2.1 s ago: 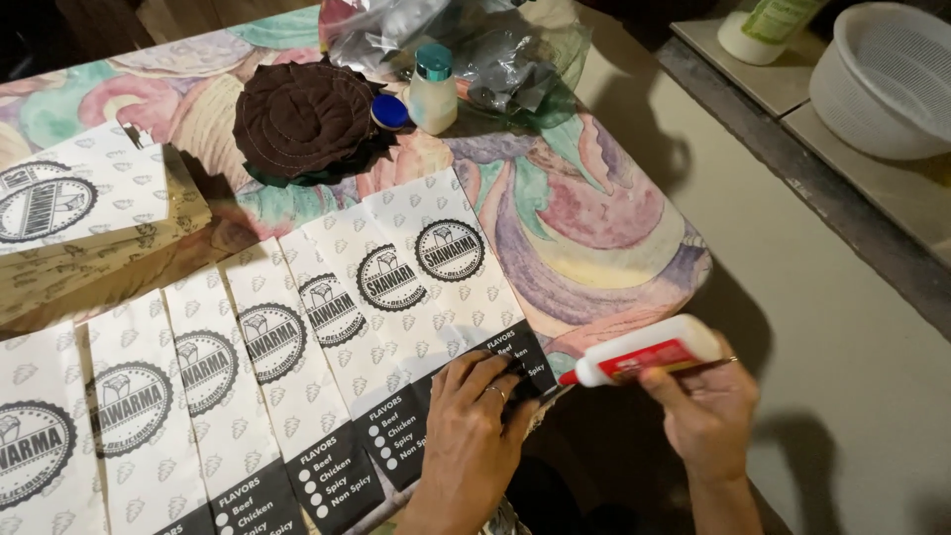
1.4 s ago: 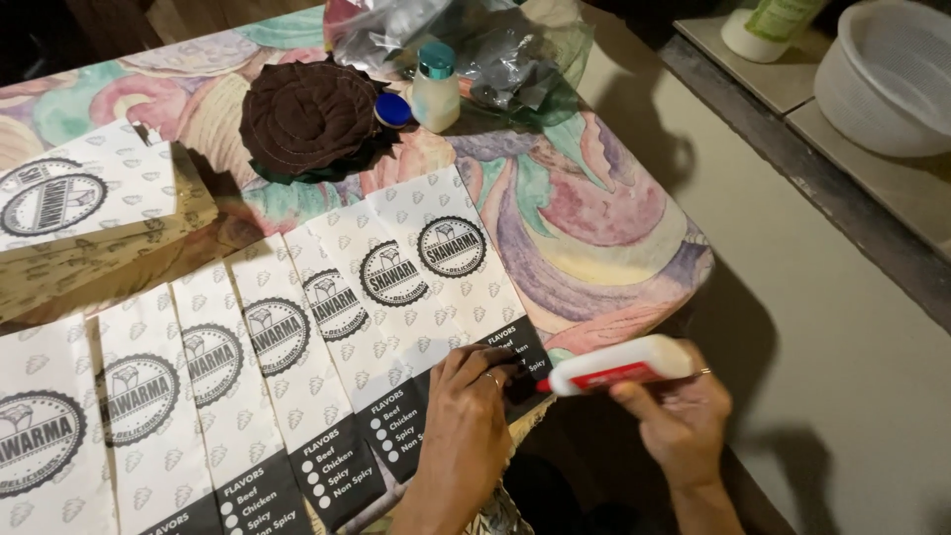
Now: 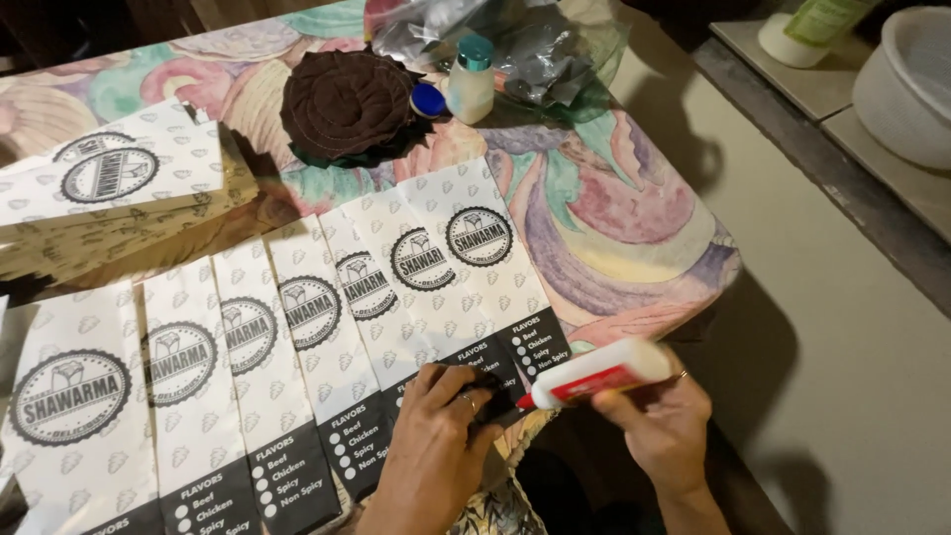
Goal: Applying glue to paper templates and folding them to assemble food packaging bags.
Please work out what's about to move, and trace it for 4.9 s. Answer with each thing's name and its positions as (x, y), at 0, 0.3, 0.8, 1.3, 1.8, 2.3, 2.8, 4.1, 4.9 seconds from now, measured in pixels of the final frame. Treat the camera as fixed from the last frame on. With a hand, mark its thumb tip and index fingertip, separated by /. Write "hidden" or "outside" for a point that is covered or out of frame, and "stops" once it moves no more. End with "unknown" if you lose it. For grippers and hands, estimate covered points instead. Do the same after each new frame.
white glue bottle with red label: (599, 374) (553, 394) (599, 382) (610, 372) (554, 392) (514, 412) (507, 416) (428, 453) (471, 431)
left hand: (501, 433)/(490, 394) (489, 436)/(492, 387) (487, 413)/(491, 389) (450, 427)/(490, 393) (455, 457)/(444, 419) (445, 461)/(437, 420) (409, 446)/(434, 422) (375, 508)/(360, 466) (336, 488)/(358, 460)
right hand: (603, 395)/(621, 354) (549, 418)/(565, 374) (598, 401)/(624, 367) (610, 391)/(638, 352) (556, 414)/(580, 366) (512, 434)/(530, 397) (504, 439)/(524, 398) (424, 484)/(437, 436) (468, 456)/(493, 409)

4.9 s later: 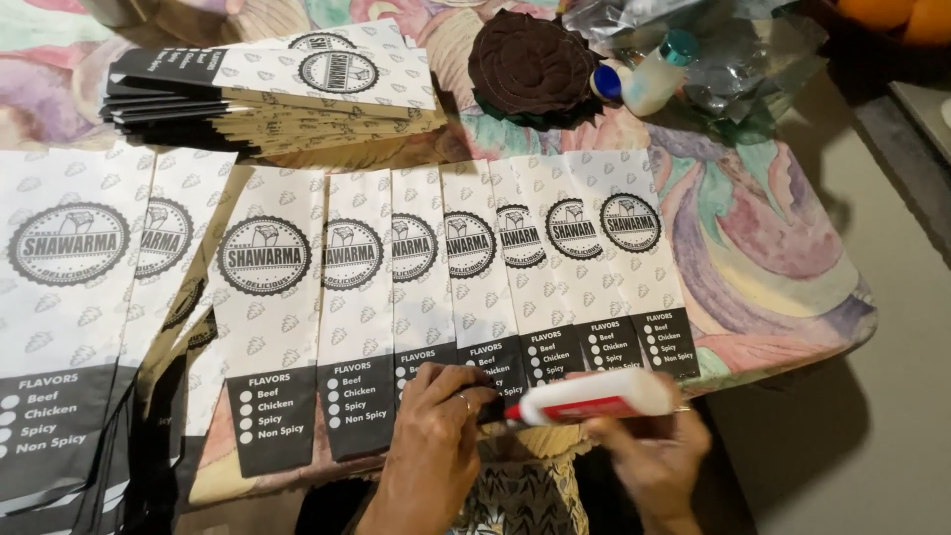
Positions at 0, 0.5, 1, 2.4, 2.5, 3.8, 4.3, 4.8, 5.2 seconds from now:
white glue bottle with red label: (597, 397) (571, 397) (481, 418) (474, 411) (446, 422) (477, 420) (394, 420) (276, 442) (396, 409)
left hand: (469, 408)/(497, 389) (428, 426)/(427, 413) (420, 459)/(421, 414) (352, 454)/(349, 429) (355, 459)/(349, 427) (317, 459)/(343, 424) (263, 463)/(253, 439) (226, 499)/(243, 431) (252, 464)/(247, 429)
right hand: (591, 418)/(622, 383) (569, 420)/(588, 384) (467, 454)/(485, 402) (461, 449)/(489, 394) (424, 458)/(445, 402) (461, 457)/(489, 403) (377, 462)/(411, 396) (247, 491)/(272, 419) (389, 437)/(401, 388)

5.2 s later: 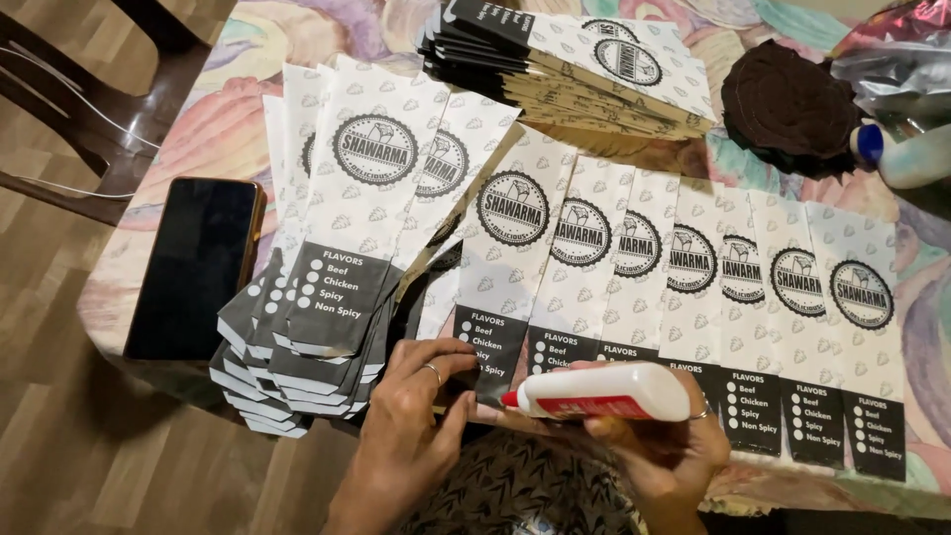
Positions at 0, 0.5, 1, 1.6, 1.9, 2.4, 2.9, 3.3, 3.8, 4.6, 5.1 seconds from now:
white glue bottle with red label: (599, 394) (533, 390) (812, 424) outside outside stops
black and white shawarma bag: (866, 334) (866, 334) (866, 334) (866, 334) (871, 335) (876, 341) (865, 342) (863, 339) (859, 341) (902, 349) (919, 346)
left hand: (470, 393)/(474, 360) (437, 393)/(473, 357) (494, 375)/(512, 362) (904, 485)/(923, 473) (899, 478)/(921, 459) (921, 481)/(898, 484) (884, 462)/(879, 464) (866, 456)/(882, 448) (867, 460)/(873, 445) (898, 490)/(938, 476) (817, 473)/(825, 449)
right hand: (608, 418)/(618, 376) (531, 420)/(541, 369) (874, 433)/(882, 406) outside (941, 498)/outside outside (948, 473)/outside (922, 460)/outside (949, 464)/outside outside (869, 485)/(898, 466)

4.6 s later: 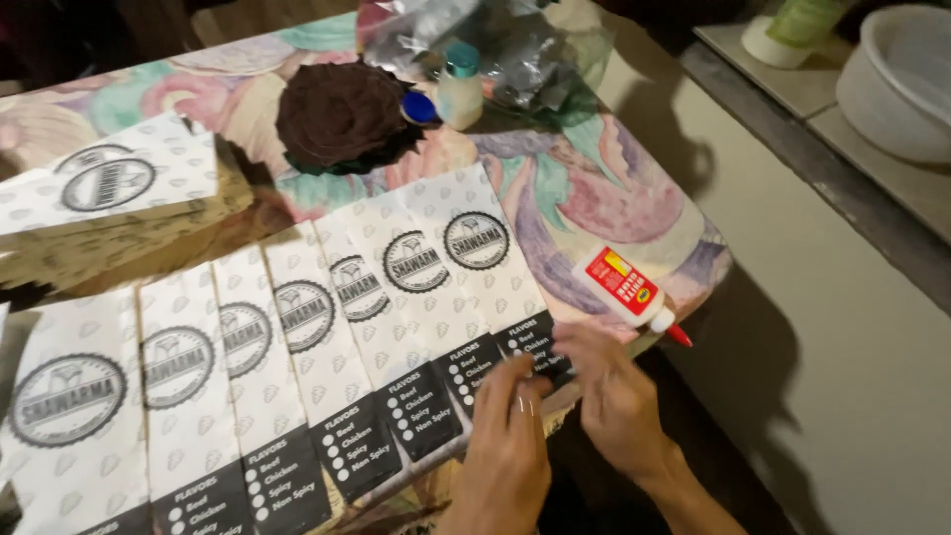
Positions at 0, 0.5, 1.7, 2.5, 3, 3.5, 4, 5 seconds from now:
black and white shawarma bag: (435, 299) (436, 300) (440, 302) (438, 309) (454, 282) stops
left hand: (517, 413)/(534, 379) (486, 428)/(475, 406) (468, 423)/(461, 402) (463, 430)/(469, 413) (425, 469)/(414, 439) (433, 474)/(418, 457) (419, 447)/(405, 450) (407, 453)/(407, 435)
right hand: (586, 356)/(556, 343) (513, 415)/(506, 392) (505, 380)/(507, 370) (506, 390)/(495, 376) (513, 397)/(472, 361) (471, 443)/(456, 432) (450, 428)/(457, 423) (423, 438)/(442, 410)

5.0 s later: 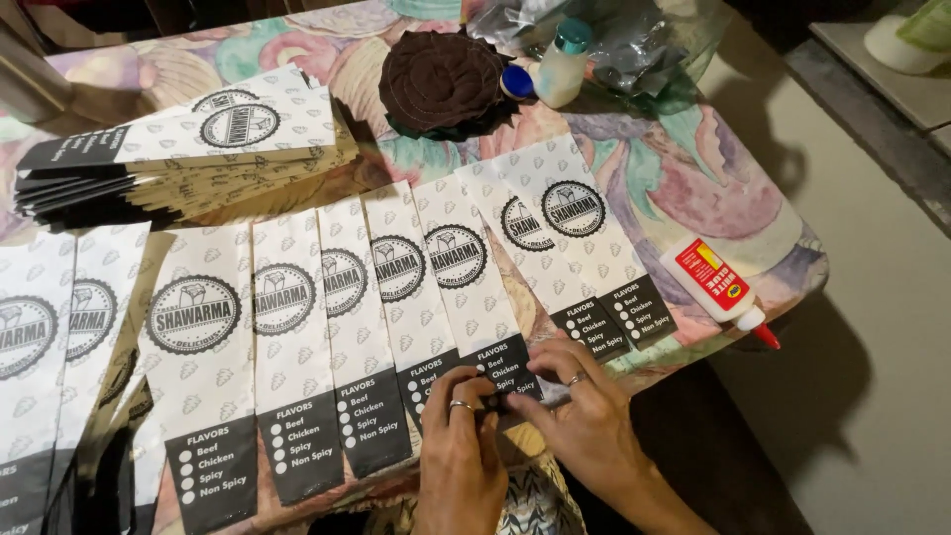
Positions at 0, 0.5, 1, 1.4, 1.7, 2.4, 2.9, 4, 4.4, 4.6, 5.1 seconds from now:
black and white shawarma bag: (470, 294) (461, 292) (441, 290) stops
black and white shawarma bag: (407, 309) (411, 307) (414, 312) (414, 313) (414, 314) (411, 316) (407, 314) (446, 285) stops
black and white shawarma bag: (351, 324) (351, 324) (351, 324) (351, 324) (351, 324) (351, 324) (351, 324) (400, 311) stops
left hand: (487, 411)/(489, 393) (450, 452)/(439, 424) (451, 457)/(442, 433) (443, 447)/(437, 444) (442, 431)/(427, 418) (465, 416)/(438, 406) (430, 434)/(437, 416) (425, 467)/(420, 438) (431, 461)/(420, 448) (418, 442)/(419, 444) (420, 440)/(415, 422)
right hand: (509, 397)/(529, 374) (548, 396)/(509, 354) (484, 436)/(468, 411) (481, 430)/(475, 419) (475, 420)/(481, 419) (475, 412)/(467, 398) (478, 415)/(469, 396) (457, 450)/(448, 422) (465, 443)/(457, 416) (458, 430)/(456, 419) (452, 423)/(457, 408)

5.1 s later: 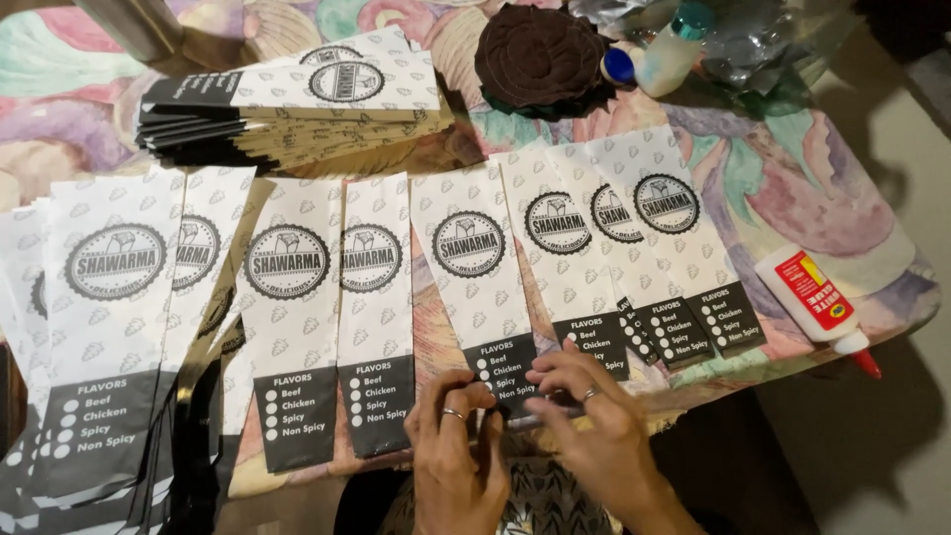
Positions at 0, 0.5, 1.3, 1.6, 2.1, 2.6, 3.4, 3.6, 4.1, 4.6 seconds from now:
black and white shawarma bag: (481, 285) (469, 291) (526, 280) stops
black and white shawarma bag: (373, 305) (373, 305) (480, 290) (480, 290) (469, 292) (470, 291) (467, 295) (468, 293) (468, 294) (542, 267)
black and white shawarma bag: (291, 312) (291, 312) (291, 312) (291, 312) (291, 312) (291, 312) (291, 312) (291, 312) (293, 317) (451, 291)
left hand: (491, 419)/(489, 401) (493, 406)/(490, 391) (552, 439)/(519, 376) (471, 442)/(471, 414) (484, 450)/(482, 426) (481, 417)/(468, 427) (482, 412)/(469, 397) (473, 415)/(468, 397) (402, 406)/(347, 373) (506, 449)/(471, 385)
right hand: (526, 407)/(535, 393) (537, 406)/(536, 398) (576, 381)/(585, 358) (510, 451)/(507, 414) (526, 439)/(523, 412) (519, 415)/(523, 405) (524, 410)/(514, 389) (513, 413)/(514, 385) (530, 409)/(519, 381) (548, 421)/(550, 382)

